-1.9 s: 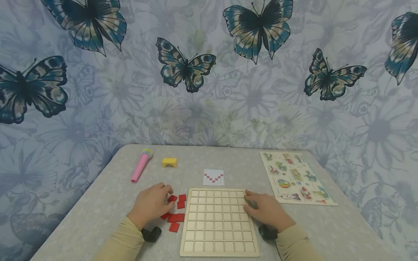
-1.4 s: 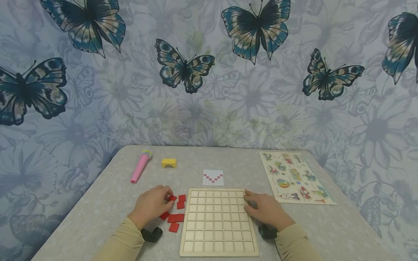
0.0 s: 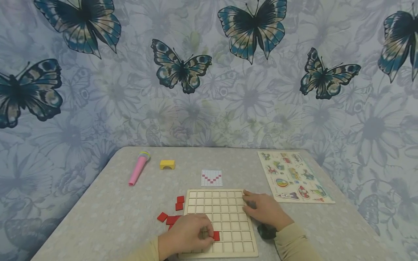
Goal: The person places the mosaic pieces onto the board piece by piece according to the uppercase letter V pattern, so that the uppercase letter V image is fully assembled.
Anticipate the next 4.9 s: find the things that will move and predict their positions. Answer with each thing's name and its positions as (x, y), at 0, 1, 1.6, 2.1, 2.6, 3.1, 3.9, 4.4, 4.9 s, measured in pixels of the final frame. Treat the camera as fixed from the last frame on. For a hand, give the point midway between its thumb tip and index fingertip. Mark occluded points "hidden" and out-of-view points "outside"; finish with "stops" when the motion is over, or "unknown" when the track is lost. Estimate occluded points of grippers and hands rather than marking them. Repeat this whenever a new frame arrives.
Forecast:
red square mosaic tile: (179, 207) (179, 207) (179, 207) (179, 207) (181, 206) (181, 206) (187, 204) (207, 225) (209, 226)
left hand: (207, 239) (212, 238) (194, 212) (173, 208) (174, 209) (174, 209) (181, 208) (199, 228) (202, 229)

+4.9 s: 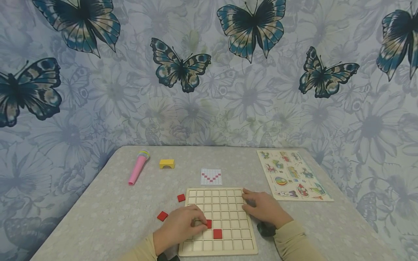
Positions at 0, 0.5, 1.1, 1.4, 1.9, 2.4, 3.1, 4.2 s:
red square mosaic tile: (182, 198) (182, 198) (182, 198) (182, 198) (182, 198) (181, 197) (181, 196) (197, 215)
left hand: (202, 227) (202, 228) (201, 222) (185, 201) (173, 195) (176, 197) (176, 197) (191, 217)

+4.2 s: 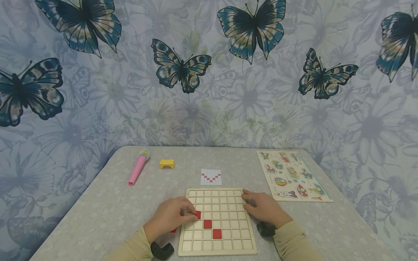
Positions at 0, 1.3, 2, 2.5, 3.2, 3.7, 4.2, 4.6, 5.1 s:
red square mosaic tile: (179, 218) (179, 218) (180, 213) (180, 212) (190, 208) stops
left hand: (191, 217) (178, 204) (173, 214) (172, 213) (182, 211) (184, 211) (184, 210) (182, 201) (165, 230)

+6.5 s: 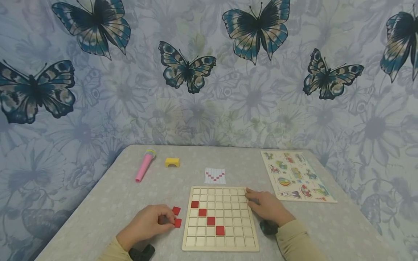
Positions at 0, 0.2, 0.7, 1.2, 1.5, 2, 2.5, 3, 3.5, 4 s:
red square mosaic tile: (177, 223) (178, 222) (183, 216) (210, 216) (226, 216) (228, 220) stops
left hand: (169, 225) (169, 224) (176, 221) (203, 221) (218, 219) (222, 223) (223, 224) (222, 223) (195, 203) (159, 207)

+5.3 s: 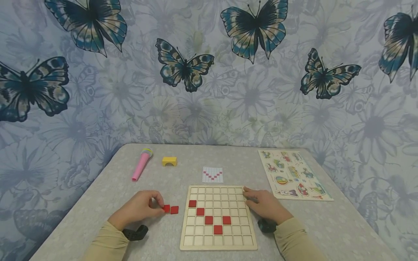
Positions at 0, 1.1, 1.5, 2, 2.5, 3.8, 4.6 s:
red square mosaic tile: (166, 209) (193, 214) (214, 212) (233, 211) stops
left hand: (158, 209) (182, 217) (205, 213) (225, 212) (228, 213) (172, 207) (168, 210)

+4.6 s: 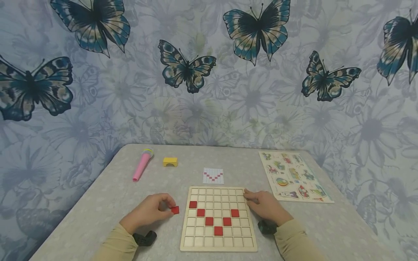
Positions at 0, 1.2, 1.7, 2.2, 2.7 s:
red square mosaic tile: (175, 210) (185, 209) (205, 206) (234, 205) (242, 204)
left hand: (169, 210) (178, 210) (198, 206) (228, 205) (236, 204)

